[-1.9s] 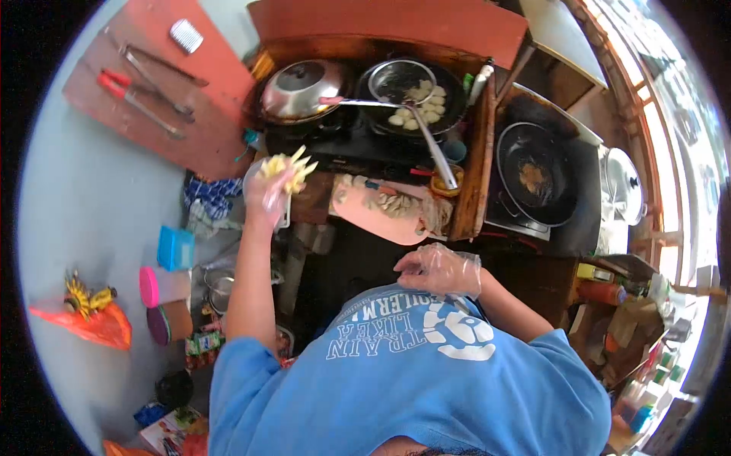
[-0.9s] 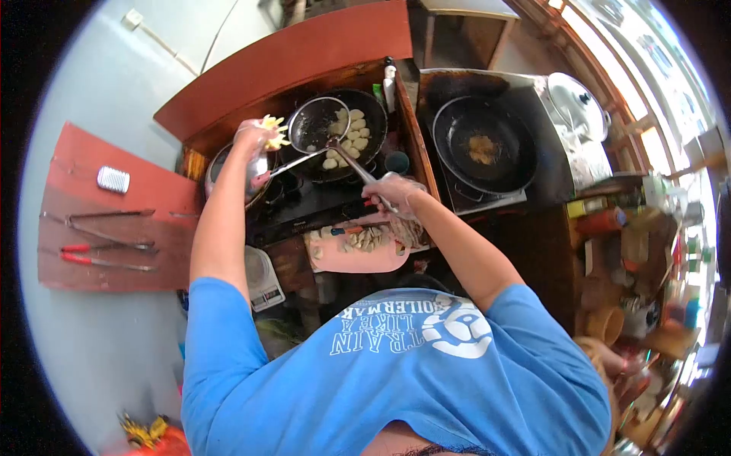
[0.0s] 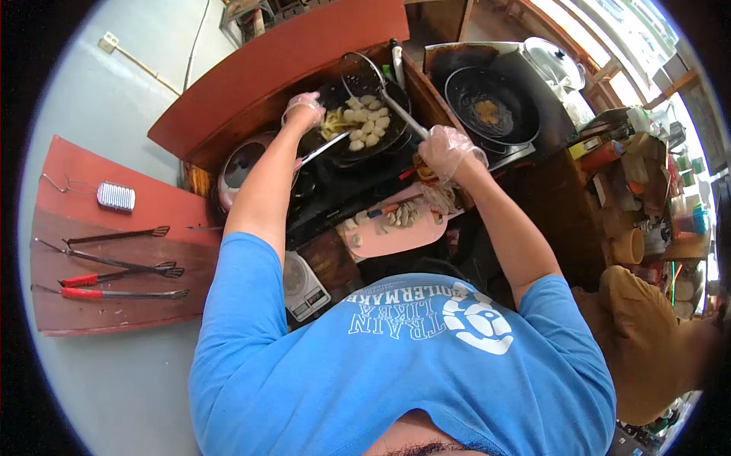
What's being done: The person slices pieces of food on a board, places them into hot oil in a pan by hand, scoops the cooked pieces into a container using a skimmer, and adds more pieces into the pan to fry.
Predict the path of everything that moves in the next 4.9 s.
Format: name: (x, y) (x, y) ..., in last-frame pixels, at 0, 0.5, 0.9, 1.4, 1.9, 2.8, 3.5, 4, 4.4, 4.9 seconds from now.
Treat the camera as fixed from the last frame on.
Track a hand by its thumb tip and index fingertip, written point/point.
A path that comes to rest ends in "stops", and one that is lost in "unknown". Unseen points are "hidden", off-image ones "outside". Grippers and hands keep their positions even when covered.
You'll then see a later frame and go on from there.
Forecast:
long-handled metal mesh skimmer: (389, 101) (378, 89) (389, 119) (397, 120) stops
handful of pale food slices: (403, 215) (403, 215) (403, 215) (410, 211) (406, 210) (463, 150) (505, 111) (482, 109) (512, 85) (512, 108)
left hand: (322, 106)/(316, 92) (288, 118)/(286, 113) (373, 231)/(367, 223) (419, 220)/(411, 200) (410, 220)/(410, 208) (478, 152)/(471, 129) (518, 111)/(510, 104) (482, 110)/(481, 107) (520, 85)/(517, 81) (520, 106)/(513, 100)
right hand: (428, 144)/(435, 144) (433, 127)/(444, 124) (444, 136)/(451, 130) (467, 159)/(471, 140) (436, 241)/(439, 241) (471, 133)/(465, 133) (512, 118)/(512, 117) (516, 112)/(517, 114) (519, 92)/(517, 86) (523, 116)/(522, 110)

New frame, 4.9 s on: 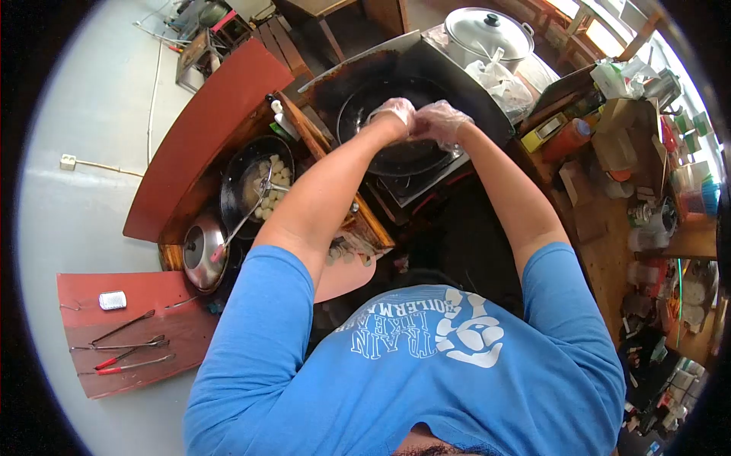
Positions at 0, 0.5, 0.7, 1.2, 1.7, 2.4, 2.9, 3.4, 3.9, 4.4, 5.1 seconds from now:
handful of pale food slices: (412, 124) (418, 135) (414, 137) (370, 128) (405, 117) (416, 104) (408, 112) (398, 135) stops
left hand: (415, 122)/(408, 115) (410, 143)/(411, 139) (408, 159)/(407, 148) (363, 137)/(363, 129) (416, 116)/(414, 119) (415, 100)/(412, 98) (397, 93)/(398, 89) (252, 100)/(249, 100) (325, 292)/(318, 280) (333, 266)/(316, 252) (340, 266)/(338, 256)
right hand: (419, 135)/(418, 127) (429, 136)/(435, 137) (421, 136)/(430, 133) (460, 105)/(462, 98) (525, 184)/(515, 182) (469, 252)/(469, 252) (459, 264)/(463, 261) (400, 273)/(409, 268) (342, 270)/(348, 258) (334, 260)/(337, 246) (356, 274)/(357, 271)

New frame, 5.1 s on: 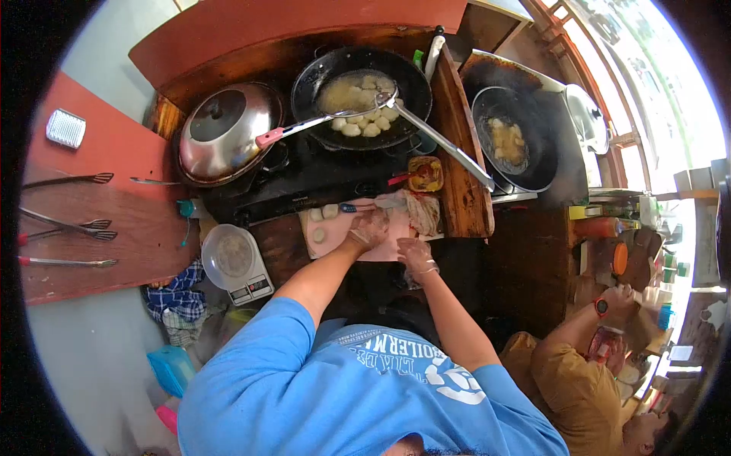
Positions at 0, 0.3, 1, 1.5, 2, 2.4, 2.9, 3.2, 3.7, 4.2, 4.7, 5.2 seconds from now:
handful of pale food slices: (377, 220) (374, 223) (446, 220) (537, 156) (543, 139) (528, 130) (527, 135) (533, 132) (524, 140) (501, 132) (543, 115) (564, 129)
left hand: (384, 231)/(385, 219) (383, 227)/(387, 220) (454, 221)/(461, 207) (554, 162)/(561, 153) (554, 143)/(555, 135) (539, 130)/(547, 130) (541, 137)/(539, 132) (545, 136)/(544, 128) (534, 148)/(526, 140) (515, 125)/(515, 124) (566, 120)/(562, 109) (582, 136)/(580, 126)
right hand: (396, 247)/(395, 243) (396, 242)/(393, 242) (468, 198)/(452, 199) (545, 142)/(542, 141) (557, 132)/(553, 131) (539, 134)/(536, 130) (531, 151)/(525, 134) (542, 146)/(541, 137) (538, 156)/(540, 150) (546, 151)/(544, 153) (576, 133)/(579, 132) (589, 119)/(571, 119)

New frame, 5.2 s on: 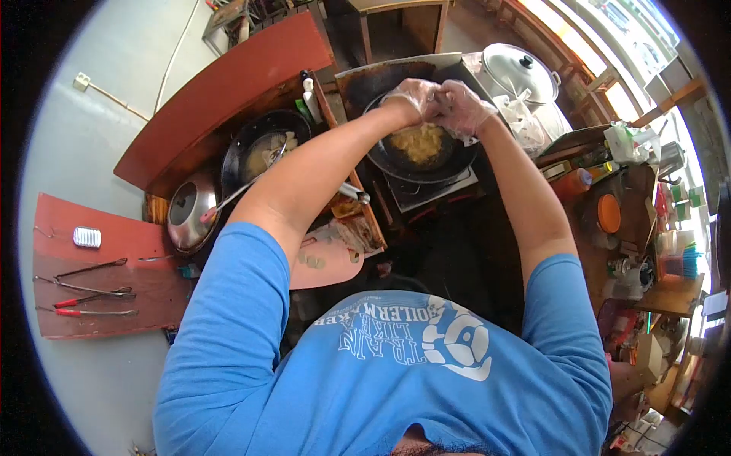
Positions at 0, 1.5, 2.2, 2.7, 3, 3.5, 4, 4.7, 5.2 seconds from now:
handful of pale food slices: (436, 104) (421, 124) stops
small handful of pale food slices: (313, 262) (313, 262) (313, 262) (313, 262) (323, 257) (337, 249) (334, 250) (338, 277) (329, 267)
left hand: (443, 102)/(442, 91) (404, 83)/(404, 83) (217, 239)/(217, 236) (307, 282)/(296, 263) (325, 272)/(315, 247) (338, 255)/(332, 234) (334, 255)/(332, 243) (330, 273)/(329, 268) (310, 269)/(314, 259)
right hand: (440, 80)/(427, 91) (447, 97)/(448, 99) (493, 176)/(491, 177) (379, 280)/(381, 280) (340, 253)/(348, 249) (335, 251)/(330, 243) (348, 267)/(351, 262) (336, 268)/(326, 266) (334, 251)/(327, 250)

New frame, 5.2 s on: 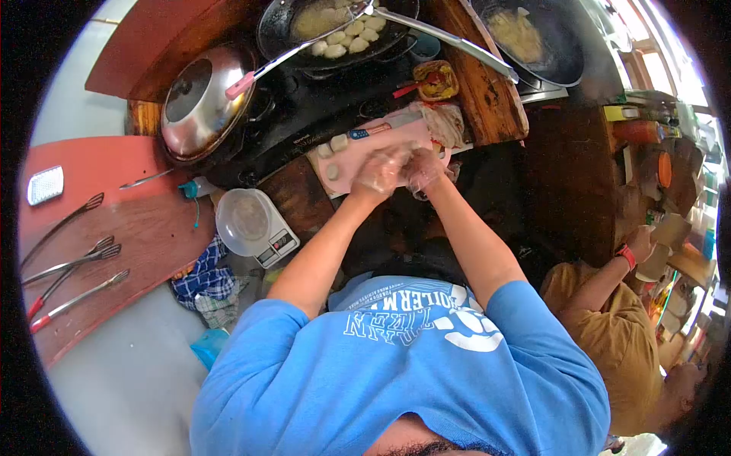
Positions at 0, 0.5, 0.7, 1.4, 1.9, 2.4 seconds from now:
small handful of pale food slices: (407, 163) (413, 169) (421, 170) (429, 176) (424, 175) (423, 169)
left hand: (397, 163)/(402, 150) (383, 165)/(381, 160) (415, 171)/(416, 163) (422, 143)/(416, 134) (405, 142)/(399, 140) (403, 152)/(400, 141)
right hand: (414, 143)/(404, 141) (413, 159)/(409, 162) (418, 151)/(414, 153) (430, 164)/(429, 162) (422, 164)/(421, 161) (425, 149)/(422, 152)

